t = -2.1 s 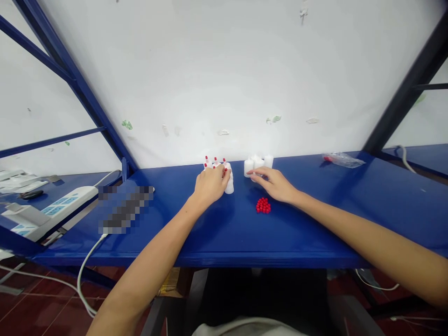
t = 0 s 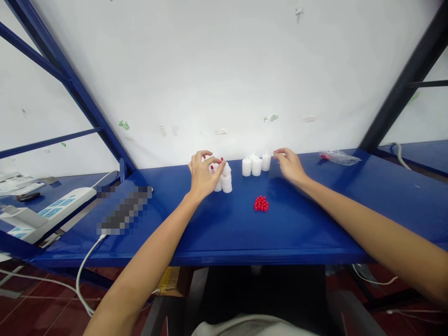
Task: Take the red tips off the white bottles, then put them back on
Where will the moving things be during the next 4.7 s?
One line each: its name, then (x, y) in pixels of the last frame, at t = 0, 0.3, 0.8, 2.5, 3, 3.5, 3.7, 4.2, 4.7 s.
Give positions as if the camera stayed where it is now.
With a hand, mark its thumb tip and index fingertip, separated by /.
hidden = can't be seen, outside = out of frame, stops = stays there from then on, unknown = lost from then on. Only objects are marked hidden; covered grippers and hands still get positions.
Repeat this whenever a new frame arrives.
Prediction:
white plastic bottle: (266, 162) (267, 162) (271, 170) hidden hidden (258, 175) (259, 185) hidden hidden
left hand: (224, 162)/(222, 164) (226, 165)/(228, 162) (259, 208)/(259, 204) (248, 201)/(235, 207) (244, 192)/(235, 200) (244, 188)/(232, 196) (248, 184)/(237, 193) (250, 189)/(243, 196) (247, 188)/(242, 195)
right hand: (276, 154)/(275, 155) (269, 154)/(272, 151) (265, 162)/(266, 162) unknown

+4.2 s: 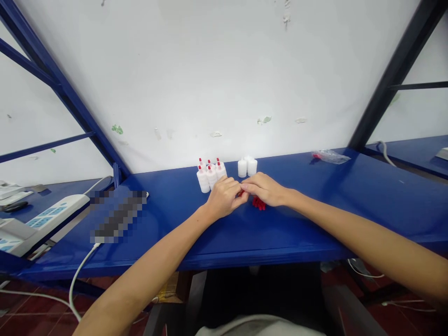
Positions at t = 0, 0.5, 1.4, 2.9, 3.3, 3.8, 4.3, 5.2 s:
white plastic bottle: hidden hidden (238, 185) hidden hidden (213, 198) stops
left hand: (246, 191)/(238, 198) (243, 190)/(238, 197) (235, 188)/(223, 195) (247, 197)/(242, 195) (244, 194)/(237, 198) (219, 191)/(200, 194) (232, 185)/(214, 188) (243, 190)/(241, 191)
right hand: (240, 187)/(251, 198) (240, 186)/(254, 196) (243, 180)/(252, 190) (243, 195)/(244, 204) (240, 194)/(242, 199) (247, 180)/(248, 187) (247, 176)/(254, 188) (240, 188)/(241, 194)

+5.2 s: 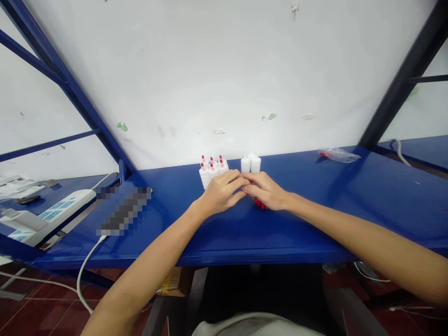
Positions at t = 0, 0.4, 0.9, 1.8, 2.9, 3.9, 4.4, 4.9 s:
white plastic bottle: hidden hidden (257, 170) hidden (255, 180) stops
red bottle tip: hidden hidden hidden (257, 199) (251, 196) (249, 181) (249, 181) (237, 174)
left hand: (246, 188)/(244, 188) (214, 180)/(206, 187) (239, 192)/(239, 193) (257, 203)/(260, 203) (250, 197)/(253, 198) (249, 183)/(252, 181) stops
right hand: (242, 186)/(243, 191) (248, 174)/(254, 178) (258, 169)/(253, 174) (252, 174)/(259, 185) (251, 174)/(256, 186) (250, 181)/(244, 178) (249, 182)/(245, 180) (248, 185)/(243, 182)

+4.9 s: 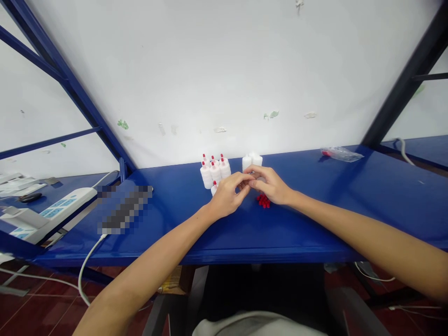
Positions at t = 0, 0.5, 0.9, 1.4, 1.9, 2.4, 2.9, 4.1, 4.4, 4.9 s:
white plastic bottle: (255, 180) (255, 181) (211, 177) (213, 183) hidden hidden hidden hidden hidden hidden
white plastic bottle: hidden hidden hidden (250, 168) (247, 179) (242, 178) (237, 176) (214, 178) stops
red bottle tip: (239, 173) (227, 166) (217, 160) (214, 177) hidden hidden hidden hidden hidden hidden
left hand: (251, 186)/(255, 182) (253, 188)/(259, 184) (219, 165)/(223, 162) (213, 179)/(215, 179) (237, 178)/(239, 174) (243, 183)/(249, 179) (233, 175)/(234, 173) (217, 171)/(213, 174) (218, 169)/(216, 175) (216, 172)/(217, 175)
right hand: (249, 184)/(245, 181) (252, 184)/(246, 180) (252, 175)/(245, 169) (250, 175)/(243, 176) (242, 184)/(237, 183) (243, 182)/(238, 184) (247, 173)/(241, 169) (257, 163)/(260, 163) stops

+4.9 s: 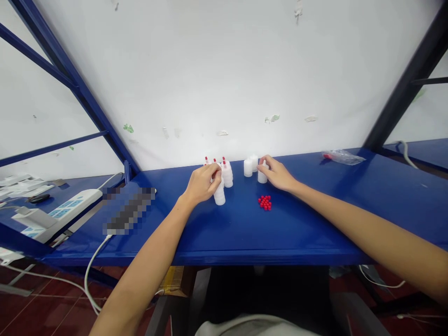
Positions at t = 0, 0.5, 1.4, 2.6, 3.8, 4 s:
white plastic bottle: (220, 196) (220, 196) (216, 194) (209, 186) stops
left hand: (218, 174)/(219, 178) (219, 173)/(217, 178) (221, 179)/(215, 180) (262, 209)/(270, 202) (261, 209)/(267, 202) (263, 209)/(265, 201)
right hand: (259, 166)/(261, 167) (259, 166)/(260, 167) (259, 167)/(259, 167) (254, 181)/(250, 175) (253, 182)/(248, 179) (253, 182)/(248, 179)

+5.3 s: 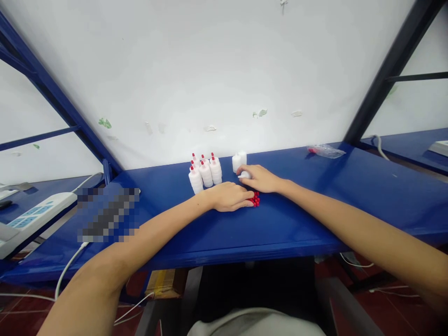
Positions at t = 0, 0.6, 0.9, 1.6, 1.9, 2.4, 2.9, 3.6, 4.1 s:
white plastic bottle: (245, 175) (246, 176) (245, 176) hidden hidden hidden hidden (244, 182) (234, 185)
red bottle tip: hidden hidden hidden (238, 176) (238, 181) (237, 184) (237, 185) (236, 185) (230, 185)
left hand: (254, 205)/(248, 204) (252, 204)/(247, 204) (251, 204)/(244, 204) (239, 180)/(231, 189) (237, 183)/(232, 190) (236, 186)/(235, 192) (238, 187)/(236, 192) (238, 188)/(233, 194) (232, 186)/(221, 193)
right hand: (243, 180)/(237, 176) (242, 180)/(237, 176) (242, 180)/(237, 177) (241, 176)/(242, 183) (236, 177)/(243, 186) (236, 181)/(242, 189) (238, 183)/(243, 191) (237, 183)/(240, 189) (238, 175)/(245, 183)

